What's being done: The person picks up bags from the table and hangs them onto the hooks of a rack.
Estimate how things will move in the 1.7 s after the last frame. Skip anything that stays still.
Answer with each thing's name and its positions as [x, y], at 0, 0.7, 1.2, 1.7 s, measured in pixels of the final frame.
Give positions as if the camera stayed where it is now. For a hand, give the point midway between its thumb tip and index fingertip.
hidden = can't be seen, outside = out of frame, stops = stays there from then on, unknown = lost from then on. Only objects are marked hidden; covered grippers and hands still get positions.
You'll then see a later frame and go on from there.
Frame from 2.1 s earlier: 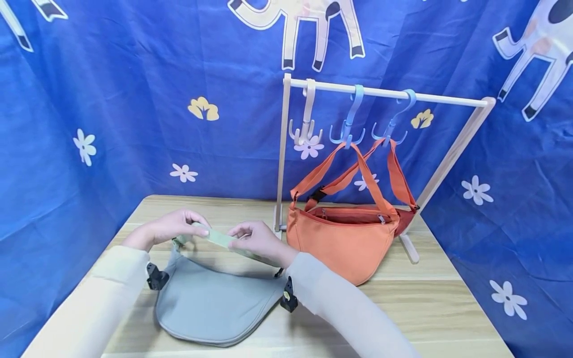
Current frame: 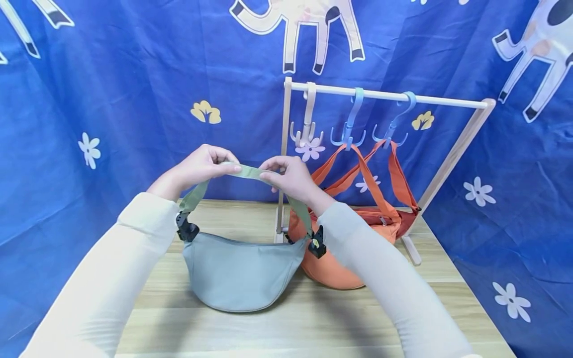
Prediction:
gray-green shoulder bag: [243, 271] [269, 244] [277, 241] [281, 243]
left hand: [223, 169] [250, 141] [265, 125] [273, 122]
right hand: [244, 173] [269, 140] [284, 122] [292, 122]

